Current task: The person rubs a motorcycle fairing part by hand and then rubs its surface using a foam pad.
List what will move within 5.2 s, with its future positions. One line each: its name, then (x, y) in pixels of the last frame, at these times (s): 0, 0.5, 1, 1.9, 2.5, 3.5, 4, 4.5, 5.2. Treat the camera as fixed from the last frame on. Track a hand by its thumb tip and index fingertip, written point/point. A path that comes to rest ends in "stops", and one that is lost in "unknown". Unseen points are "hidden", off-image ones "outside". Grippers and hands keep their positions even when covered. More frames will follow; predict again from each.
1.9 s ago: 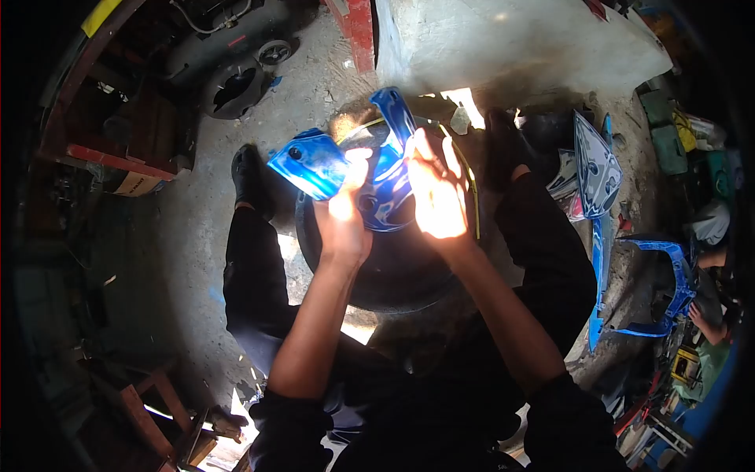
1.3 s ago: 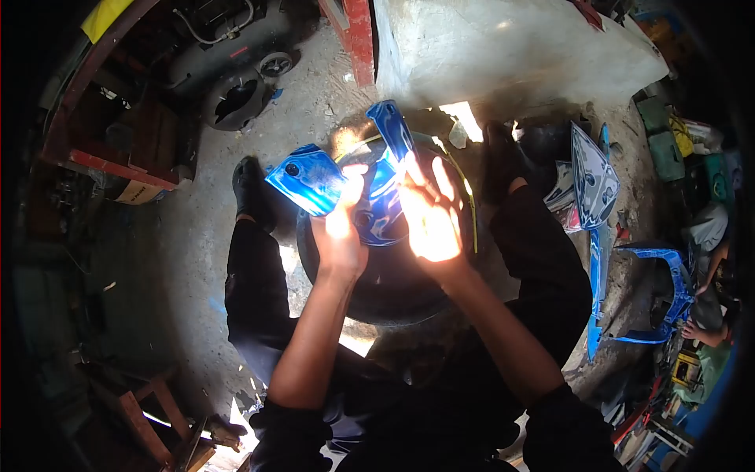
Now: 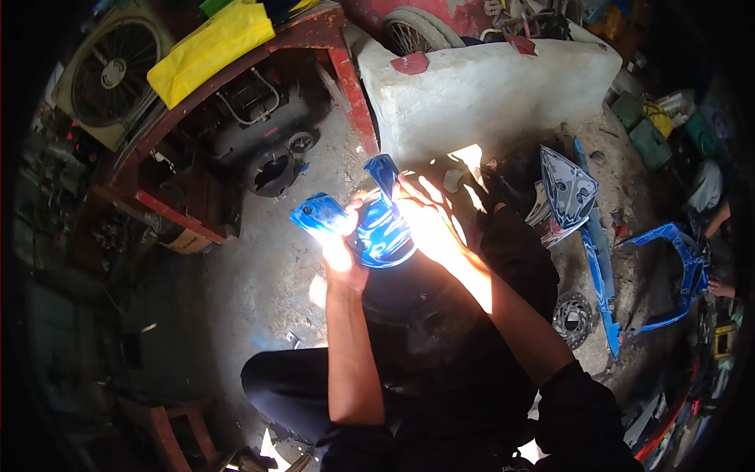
blue U-shaped motorcycle fairing part: (373, 224) (358, 252) (381, 263) (380, 261) (385, 267) (383, 269) (382, 265) stops
left hand: (351, 215)/(357, 202) (339, 247)/(343, 235) (372, 254)/(374, 245) (372, 259)/(373, 252) (376, 263)/(376, 256) (372, 266)/(371, 260) (372, 263)/(369, 257) (367, 258)/(367, 252) (363, 264)/(362, 258)
right hand: (406, 209)/(398, 200) (385, 232)/(375, 226) (401, 257)/(394, 242) (405, 256)/(401, 249) (407, 258)/(403, 251) (405, 256)/(402, 245) (401, 260)/(399, 248) (396, 263)/(393, 253) (398, 255)/(395, 246)

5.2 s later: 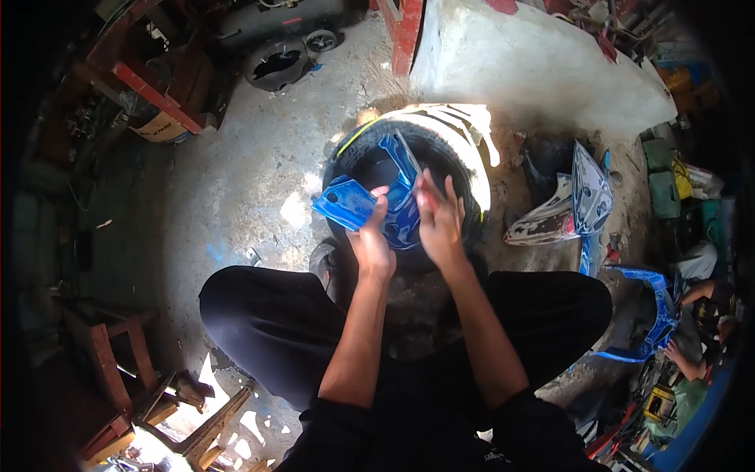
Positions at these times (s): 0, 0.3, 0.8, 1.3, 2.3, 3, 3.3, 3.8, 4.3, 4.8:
blue U-shaped motorcycle fairing part: (393, 201) (397, 202) (396, 198) (388, 187) (403, 187) (401, 183) (401, 182) (409, 187) stops
left hand: (376, 194)/(376, 185) (386, 197)/(381, 189) (382, 196)/(380, 187) (367, 184)/(370, 173) (383, 182)/(386, 173) (392, 179)/(388, 169) (390, 176)/(385, 166) (396, 185)/(394, 175) stops
right hand: (419, 195)/(416, 182) (418, 197)/(415, 181) (415, 197)/(414, 178) (425, 188)/(425, 169) (429, 180)/(432, 159) (423, 186)/(423, 169) (420, 189)/(426, 167) (422, 183)/(426, 164) (424, 180)/(427, 160) (421, 188)/(424, 167)

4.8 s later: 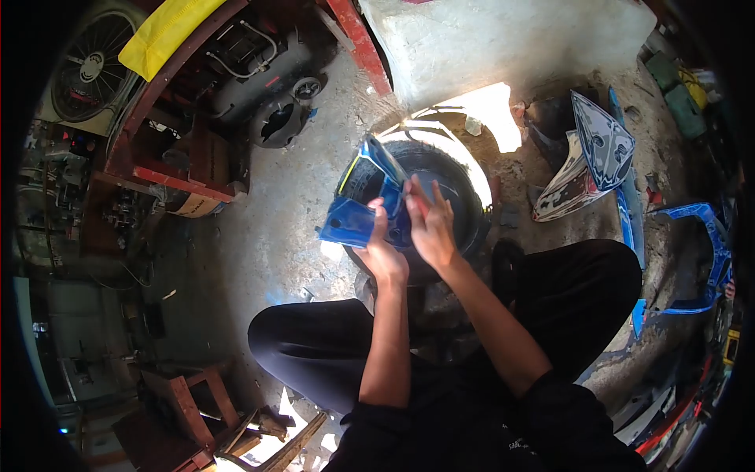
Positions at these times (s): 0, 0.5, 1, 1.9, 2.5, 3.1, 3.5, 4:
blue U-shaped motorcycle fairing part: (389, 206) (377, 204) (387, 210) (379, 205) (369, 202) (374, 204) (373, 199) (379, 206)
small gray foam pad: (425, 185) hidden hidden hidden hidden hidden (401, 187) (404, 163)
left hand: (380, 209)/(373, 200) (365, 205)/(365, 195) (368, 212)/(372, 199) (362, 207)/(365, 195) (351, 206)/(355, 192) stops
right hand: (408, 202)/(407, 182) (401, 219)/(396, 197) (415, 196)/(410, 179) (406, 216)/(403, 197) (400, 212)/(391, 201) (397, 212)/(388, 193) (407, 208)/(404, 191) (411, 189)/(403, 168)

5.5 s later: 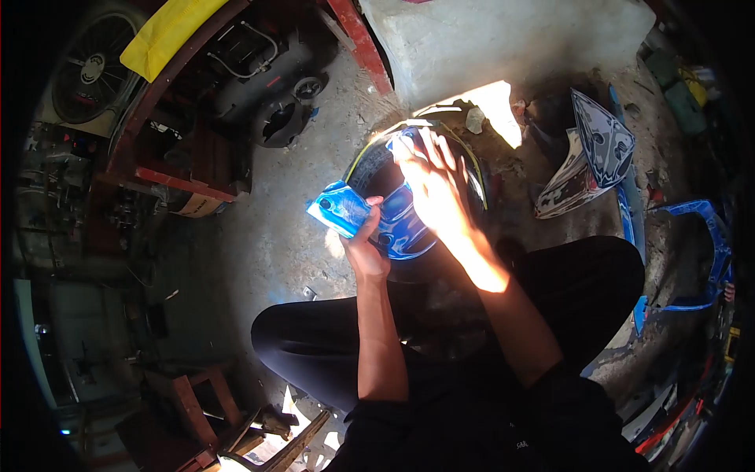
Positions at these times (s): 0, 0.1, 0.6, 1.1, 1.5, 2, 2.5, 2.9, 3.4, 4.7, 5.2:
blue U-shaped motorcycle fairing part: (392, 214) (392, 213) (390, 214) (387, 210) (382, 205) (376, 202) (382, 204) stops
small gray foam pad: (403, 146) (407, 165) (409, 161) (407, 154) (410, 171) (408, 198) (412, 190) (407, 202) (411, 179) (406, 209) (410, 198)
left hand: (369, 209)/(370, 199) (373, 210)/(370, 201) (366, 215)/(367, 206) (359, 213)/(364, 204) (355, 212)/(359, 203) (355, 209)/(355, 199) (348, 211)/(368, 208) (348, 209)/(367, 207) (348, 210)/(365, 209) (351, 214)/(364, 213) (357, 211)/(369, 210)
right hand: (408, 170)/(400, 152) (411, 186)/(404, 168) (415, 185)/(406, 164) (418, 177)/(411, 157) (412, 197)/(406, 185) (405, 221)/(398, 196) (411, 214)/(416, 188) (407, 223)/(403, 203) (409, 201)/(407, 183) (406, 222)/(401, 212) (406, 215)/(406, 199)

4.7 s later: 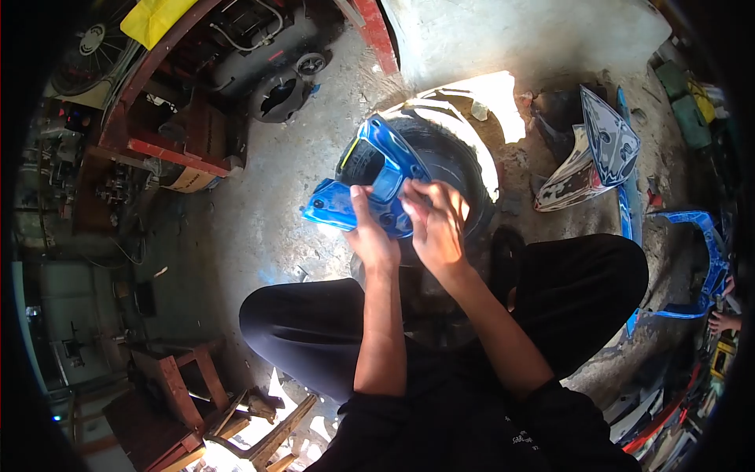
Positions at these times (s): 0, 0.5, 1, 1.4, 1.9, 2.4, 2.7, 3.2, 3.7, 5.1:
blue U-shaped motorcycle fairing part: (382, 186) (385, 183) (391, 179) (396, 178) (400, 177) (396, 178) (393, 176) (391, 176) stops
left hand: (353, 190)/(366, 190) (359, 188)/(371, 187) (374, 187)/(388, 184) (380, 185)/(393, 178) (385, 182)/(397, 179) (380, 185)/(391, 179) (379, 183)/(389, 177) (376, 183)/(388, 178) stops

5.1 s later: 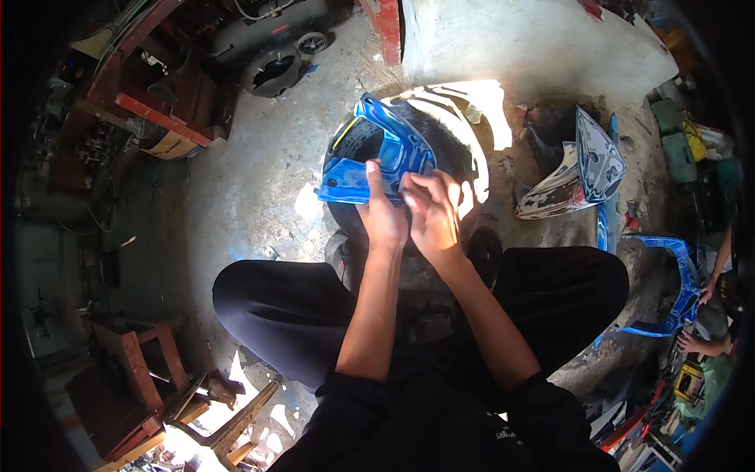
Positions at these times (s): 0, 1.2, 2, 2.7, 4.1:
blue U-shaped motorcycle fairing part: (386, 158) (385, 162) (386, 165) (390, 168) (393, 175)
right hand: (413, 197)/(411, 185) (409, 200)/(408, 186) (417, 188)/(416, 179) (424, 185)/(418, 173) (435, 216)/(427, 193)

